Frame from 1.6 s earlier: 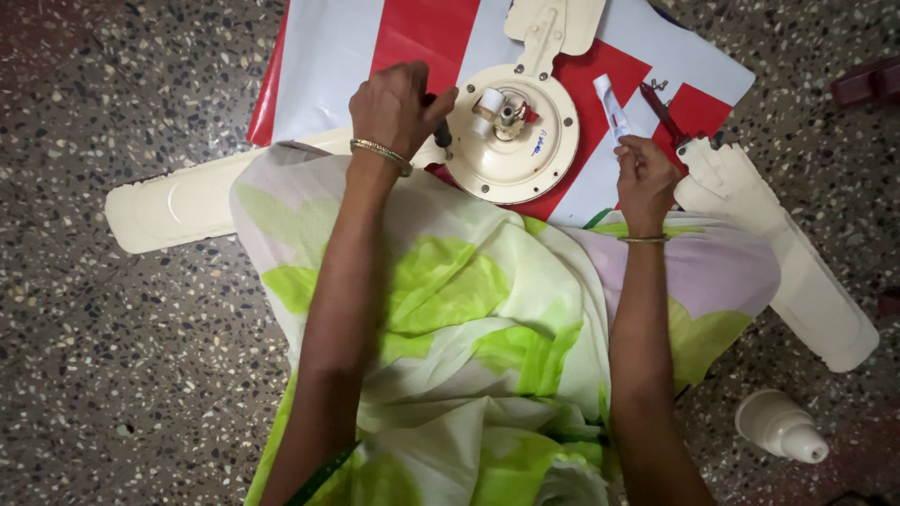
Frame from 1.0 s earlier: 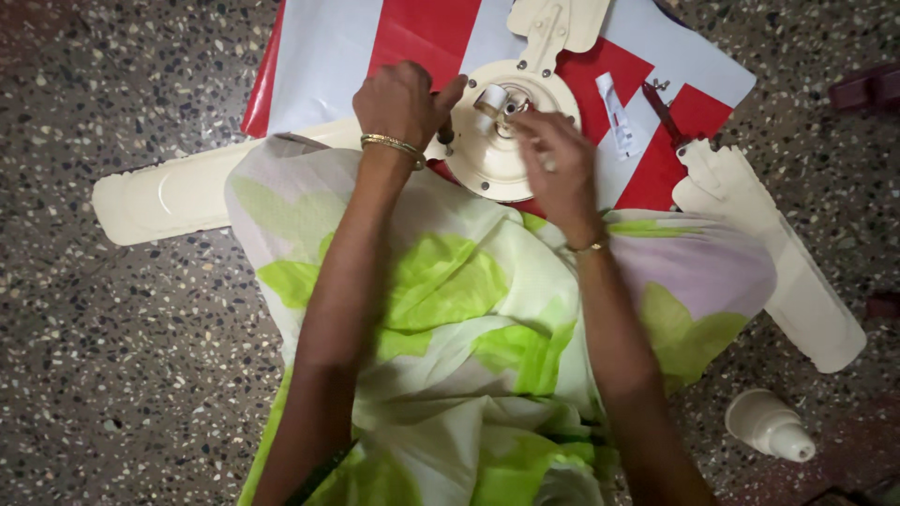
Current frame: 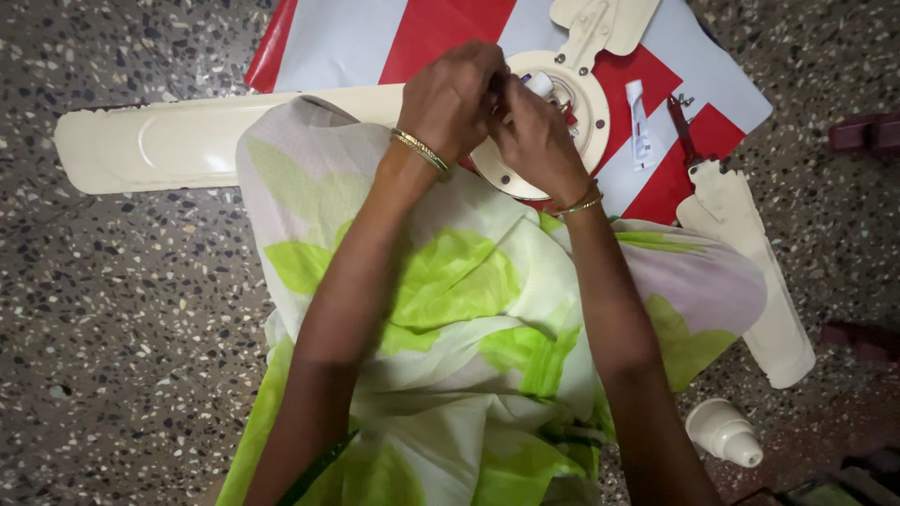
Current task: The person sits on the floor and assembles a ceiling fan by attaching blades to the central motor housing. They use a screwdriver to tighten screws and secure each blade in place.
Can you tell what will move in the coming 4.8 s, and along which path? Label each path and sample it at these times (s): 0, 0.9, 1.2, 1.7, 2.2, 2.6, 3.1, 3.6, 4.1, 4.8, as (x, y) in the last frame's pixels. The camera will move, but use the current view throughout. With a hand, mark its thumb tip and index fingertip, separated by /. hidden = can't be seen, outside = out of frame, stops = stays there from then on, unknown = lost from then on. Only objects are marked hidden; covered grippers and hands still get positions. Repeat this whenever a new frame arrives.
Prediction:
left hand: (490, 96)/(491, 76) (519, 104)/(496, 78) (520, 105)/(494, 79) (519, 105)/(494, 76) (514, 108)/(491, 80) (511, 107)/(490, 80) (501, 113)/(501, 83) (494, 113)/(495, 81) (517, 89)/(484, 93) (480, 89)/(494, 63)
right hand: (490, 119)/(499, 91) (504, 115)/(507, 95) (506, 118)/(507, 101) (506, 126)/(505, 105) (499, 126)/(504, 103) (498, 127)/(501, 101) (506, 130)/(500, 84) (503, 125)/(498, 98) (531, 153)/(527, 140) (623, 166)/(625, 156)

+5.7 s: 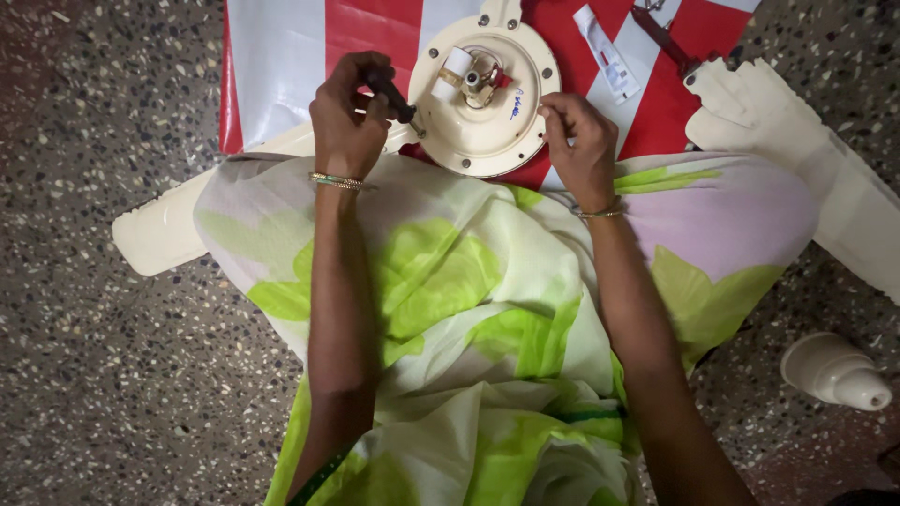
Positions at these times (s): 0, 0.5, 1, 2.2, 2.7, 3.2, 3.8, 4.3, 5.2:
left hand: (377, 100)/(386, 64) (376, 93)/(381, 56) (398, 84)/(372, 69) (398, 86)/(382, 79) (401, 89)/(383, 63) (407, 85)/(381, 83) (390, 93)/(389, 61) (409, 86)/(386, 71) (418, 81)/(376, 78)
right hand: (547, 108)/(548, 99) (545, 138)/(545, 128) (539, 127)/(538, 118) (539, 126)/(539, 119) (538, 126)/(539, 118) (539, 126)/(538, 118) (539, 127)/(539, 118) (539, 127)/(538, 118) (488, 123)/(499, 77)

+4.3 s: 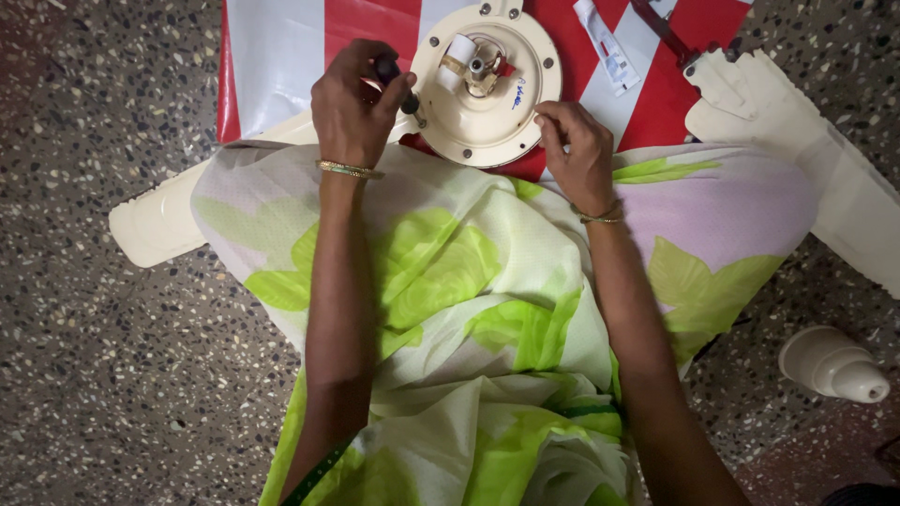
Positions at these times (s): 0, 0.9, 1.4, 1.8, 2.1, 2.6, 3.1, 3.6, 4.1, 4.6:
black-handled screwdriver: (398, 87) (393, 89) (392, 87) (393, 91) (396, 89) (398, 85) (425, 99) (437, 125) (439, 132) (445, 134)
left hand: (410, 74)/(386, 58) (419, 68)/(377, 65) (422, 72)/(380, 69) (418, 75)/(383, 78) (424, 76)/(384, 76) (426, 83)/(388, 75) (442, 111)/(418, 91) (409, 138)/(366, 65) (401, 99)/(379, 76) (404, 110)/(400, 83)
right hand: (542, 117)/(541, 107) (489, 112)/(501, 64) (458, 110)/(448, 48) (471, 83)/(482, 43) (478, 78)/(515, 46) (478, 89)/(512, 52) (437, 140)/(434, 70) (441, 138)/(437, 109) (447, 147)/(445, 116) (451, 148)/(451, 122)

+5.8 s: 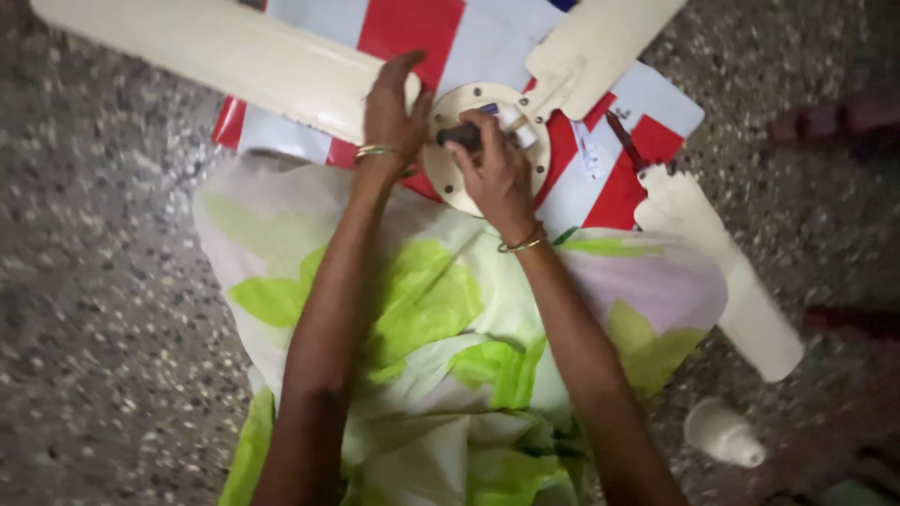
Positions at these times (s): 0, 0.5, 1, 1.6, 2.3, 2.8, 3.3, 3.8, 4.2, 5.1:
black-handled screwdriver: (458, 135) (464, 115) (440, 104) (458, 113) stops
left hand: (426, 95)/(419, 52) (458, 119)/(463, 78) (465, 113)/(444, 99) (472, 110)/(468, 91) (477, 101)/(462, 83) (470, 110)/(471, 92) (469, 113)/(479, 98) (476, 111)/(474, 92) (472, 112)/(469, 91) (474, 111)/(464, 80)
right hand: (450, 145)/(464, 110) (455, 138)/(461, 88) (502, 173)/(500, 157) (573, 193)/(571, 181) (571, 183)/(569, 175) (569, 181)/(582, 164) (560, 180)/(576, 164) stops

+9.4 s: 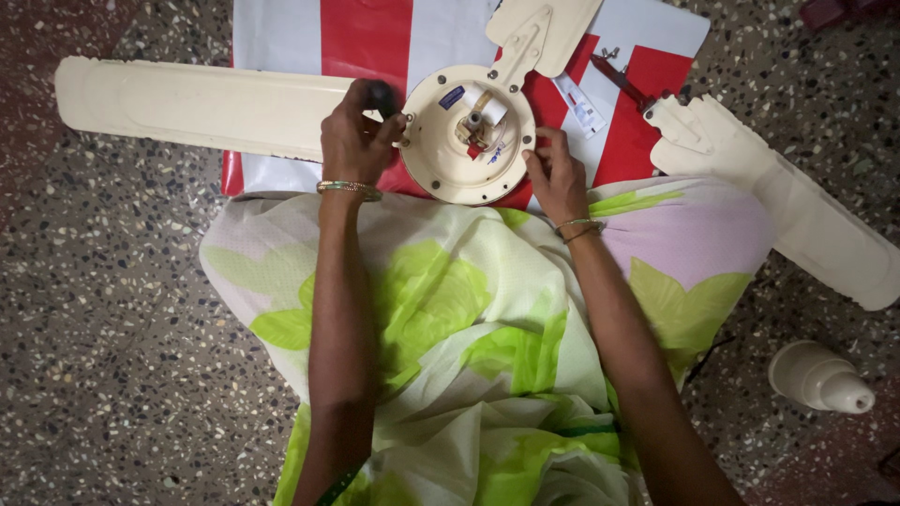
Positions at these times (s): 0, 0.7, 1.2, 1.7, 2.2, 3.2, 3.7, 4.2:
black-handled screwdriver: (384, 104) (388, 109) (379, 110) (385, 105) (377, 106) (313, 80) (323, 85) (339, 83)
left hand: (401, 117)/(388, 98) (401, 122)/(393, 103) (407, 112)/(381, 101) (403, 117)/(385, 100) (403, 109)/(368, 102) (332, 63)/(304, 77) (343, 68)/(315, 79) (364, 69)/(335, 81)
right hand: (527, 151)/(540, 131) (526, 152)/(539, 131) (527, 152)/(540, 130) (527, 152)/(540, 131) (506, 156)/(508, 136) (391, 136)/(395, 134) (400, 141)/(394, 139) (552, 123)/(552, 115)

